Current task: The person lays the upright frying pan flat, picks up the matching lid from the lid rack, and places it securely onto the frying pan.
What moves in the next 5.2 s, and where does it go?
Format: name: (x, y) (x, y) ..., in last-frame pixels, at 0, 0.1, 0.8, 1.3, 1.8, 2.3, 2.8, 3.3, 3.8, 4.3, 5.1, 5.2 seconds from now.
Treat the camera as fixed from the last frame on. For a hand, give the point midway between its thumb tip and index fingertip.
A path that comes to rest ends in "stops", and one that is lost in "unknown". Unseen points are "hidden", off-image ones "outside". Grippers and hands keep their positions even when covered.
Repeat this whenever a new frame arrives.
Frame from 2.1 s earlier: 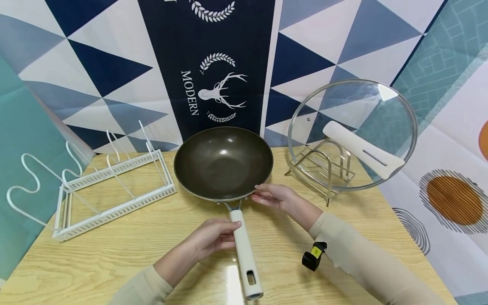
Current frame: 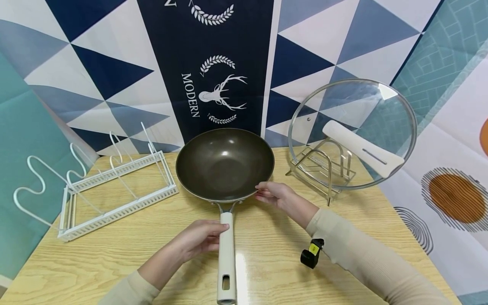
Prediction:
left hand: (237, 228) (237, 229) (230, 230) (227, 233) (228, 236) (225, 234) (219, 234) (215, 234) (210, 233) (204, 231) (194, 228) (194, 229)

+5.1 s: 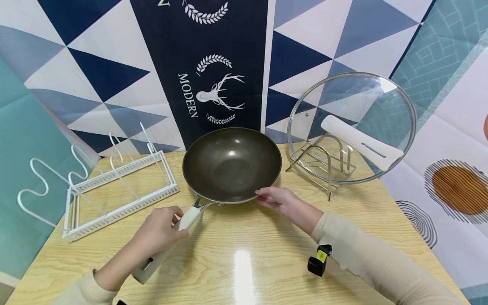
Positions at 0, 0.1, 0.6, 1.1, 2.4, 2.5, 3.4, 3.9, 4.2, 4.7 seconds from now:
left hand: (193, 226) (192, 227) (188, 224) (185, 221) (181, 219) (181, 218) (181, 217) (179, 220) stops

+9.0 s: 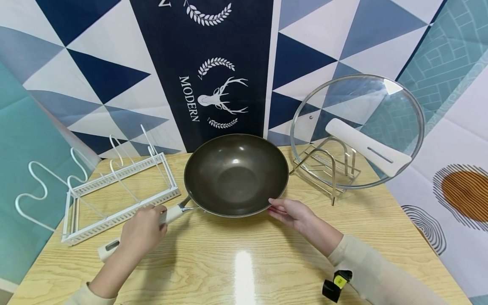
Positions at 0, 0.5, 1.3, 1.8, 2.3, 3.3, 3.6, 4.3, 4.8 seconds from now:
left hand: (173, 219) (173, 218) (172, 216) (171, 215) (170, 213) (165, 208) (165, 205) (169, 202) (170, 201)
right hand: (278, 201) (278, 202) (280, 202) (282, 200) (288, 195) (291, 187) (291, 186) (293, 189) (292, 191)

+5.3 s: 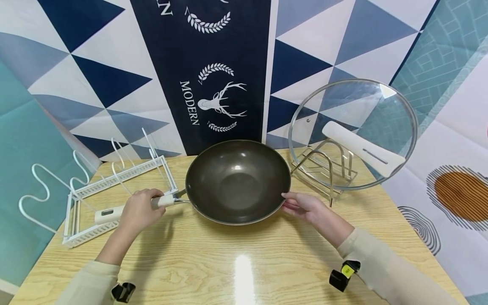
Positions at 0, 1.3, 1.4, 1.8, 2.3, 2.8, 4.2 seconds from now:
right hand: (289, 195) (290, 197) (290, 197) (291, 200) (296, 200) (304, 192) (345, 161)

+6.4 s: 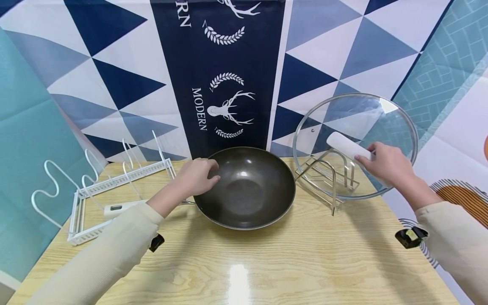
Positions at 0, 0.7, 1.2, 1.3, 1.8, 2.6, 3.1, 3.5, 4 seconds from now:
left hand: (226, 172) (250, 157) (265, 158) (267, 158) (284, 157) (320, 158) (333, 161) (335, 166) (332, 164)

